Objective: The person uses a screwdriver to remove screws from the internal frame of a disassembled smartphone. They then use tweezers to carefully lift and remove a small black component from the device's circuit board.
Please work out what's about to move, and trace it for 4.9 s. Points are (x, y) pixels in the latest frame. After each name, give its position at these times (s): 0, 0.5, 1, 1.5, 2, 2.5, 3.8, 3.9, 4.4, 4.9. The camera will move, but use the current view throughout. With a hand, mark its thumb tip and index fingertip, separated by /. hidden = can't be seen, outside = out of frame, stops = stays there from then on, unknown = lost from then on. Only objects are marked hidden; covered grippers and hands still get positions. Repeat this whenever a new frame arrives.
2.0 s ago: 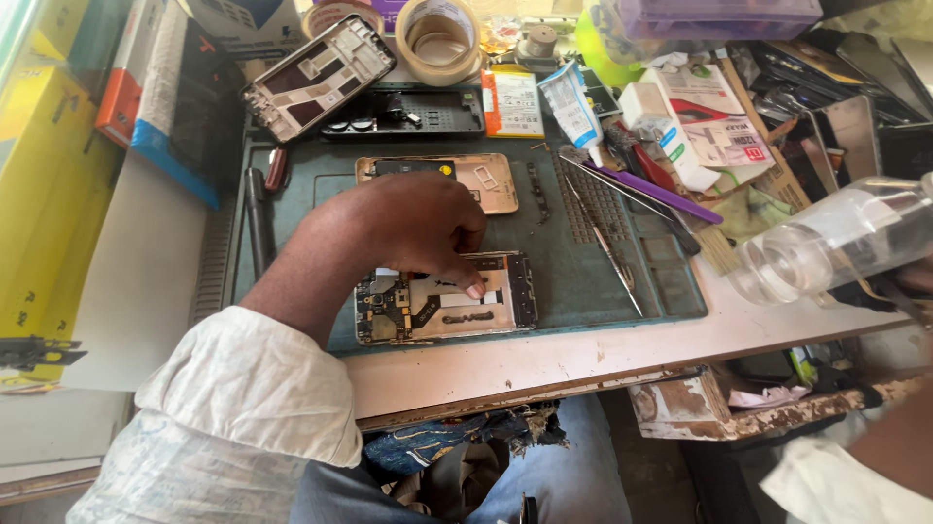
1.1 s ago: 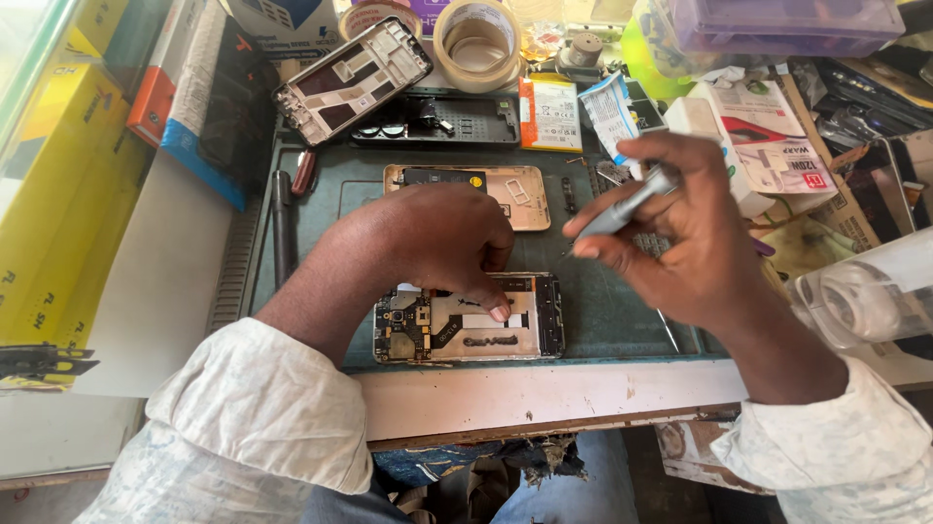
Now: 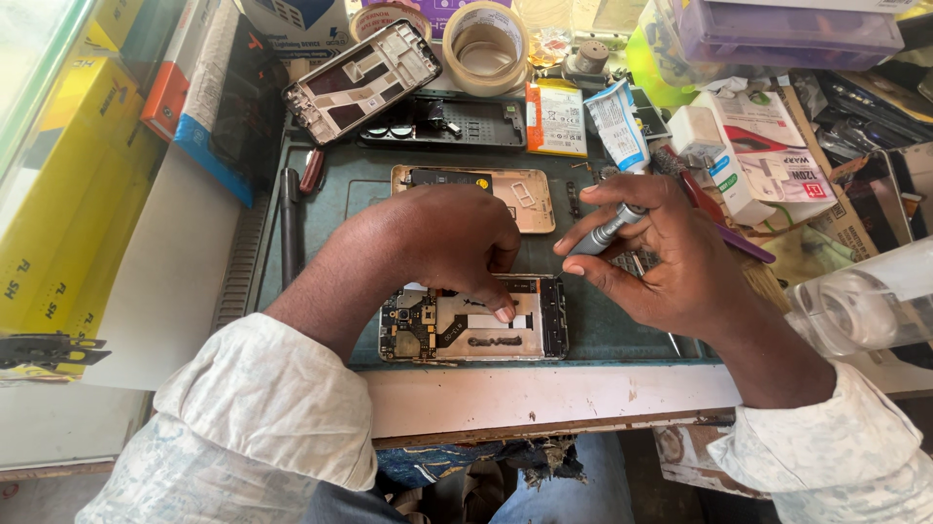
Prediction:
silver precision screwdriver: (602, 236) (619, 224) (620, 200) (618, 196) (591, 233) (585, 245) (599, 267) (601, 261) (614, 250) (624, 249)
small black plastic cover piece: (554, 317) (554, 317) (554, 317) (554, 317) (554, 317) (554, 317) (552, 315) (552, 315) (566, 320) (595, 315)
left hand: (501, 326)/(486, 280) (502, 326)/(485, 279) (500, 328)/(481, 277) (501, 326)/(480, 278) (499, 324)/(478, 276) (500, 324)/(478, 275) (495, 320)/(476, 275) (496, 321)/(475, 276) (502, 319)/(477, 277) (513, 286)/(483, 270)
right hand: (577, 268)/(594, 194) (588, 250)/(622, 170) (602, 221)/(604, 190) (605, 211)/(605, 187) (584, 246)/(573, 227) (576, 268)/(568, 251) (571, 307)/(550, 272) (574, 297)/(554, 272) (587, 289)/(572, 277) (601, 285)/(588, 269)

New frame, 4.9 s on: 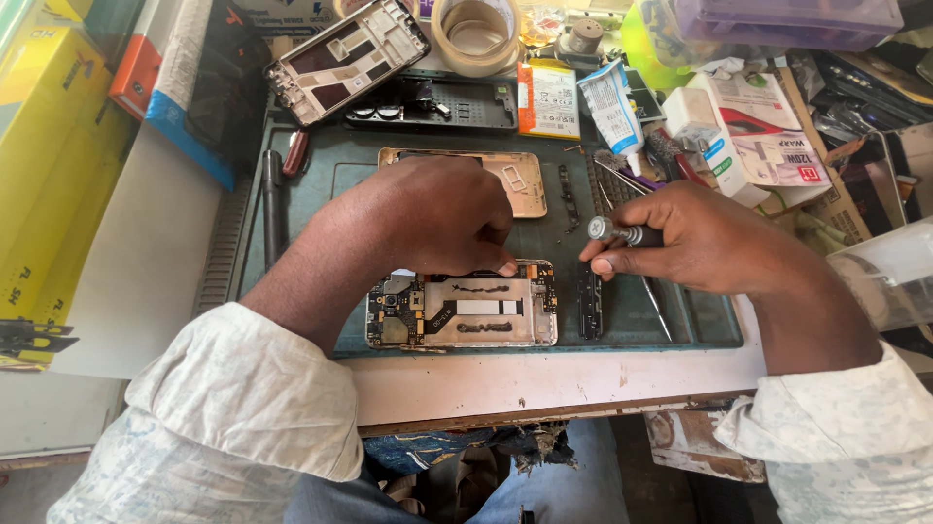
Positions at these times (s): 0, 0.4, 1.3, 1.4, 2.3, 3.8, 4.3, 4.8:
silver precision screwdriver: (621, 234) (612, 235) (587, 255) (585, 254) (593, 251) (597, 244) (608, 228) (606, 226)
left hand: (508, 272)/(476, 256) (504, 275)/(474, 255) (504, 284)/(475, 257) (504, 285)/(475, 258) (518, 276)/(481, 259) (538, 267)/(519, 257) (538, 250)/(529, 261) (537, 243)/(526, 257)
right hand: (598, 271)/(585, 255) (591, 272)/(578, 259) (562, 291)/(563, 260) (561, 291)/(564, 253) (563, 275)/(561, 258) (568, 271)/(563, 263) (577, 259)/(564, 253) (576, 254)/(561, 246)

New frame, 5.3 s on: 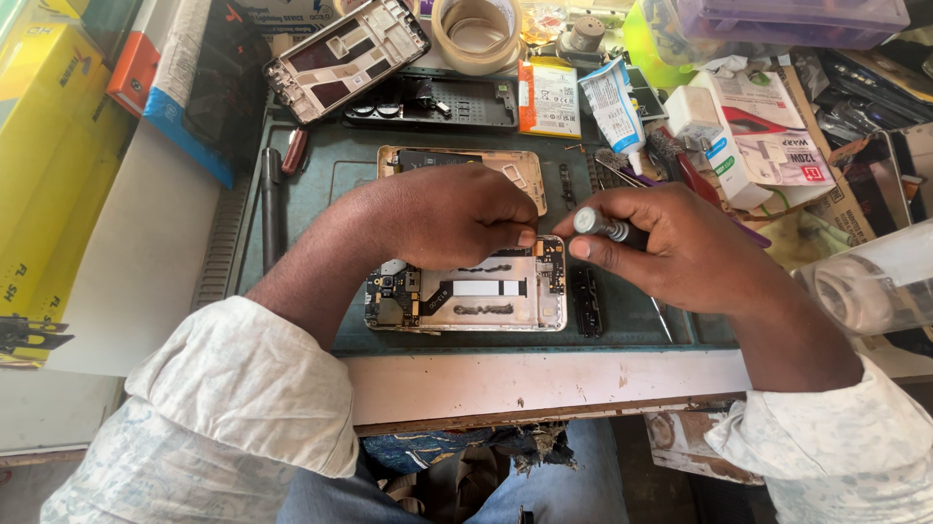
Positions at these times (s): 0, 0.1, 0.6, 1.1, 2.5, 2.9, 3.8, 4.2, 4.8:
silver precision screwdriver: (606, 227) (603, 231) (599, 229) (576, 246) (616, 230) (589, 253) (581, 278) (582, 274) (579, 268)
left hand: (534, 238)/(518, 247) (531, 238)/(516, 247) (534, 250)/(511, 255) (529, 265)/(522, 261) (511, 295)/(544, 265) (508, 295)/(537, 265) (509, 298)/(505, 267) stops
right hand: (574, 251)/(557, 237) (573, 261)/(553, 239) (568, 269)/(563, 246) (541, 277)/(545, 258) (614, 235)/(586, 243) (570, 287)/(569, 257) (545, 318)/(540, 286) (547, 309)/(538, 283) (546, 302)/(538, 286)

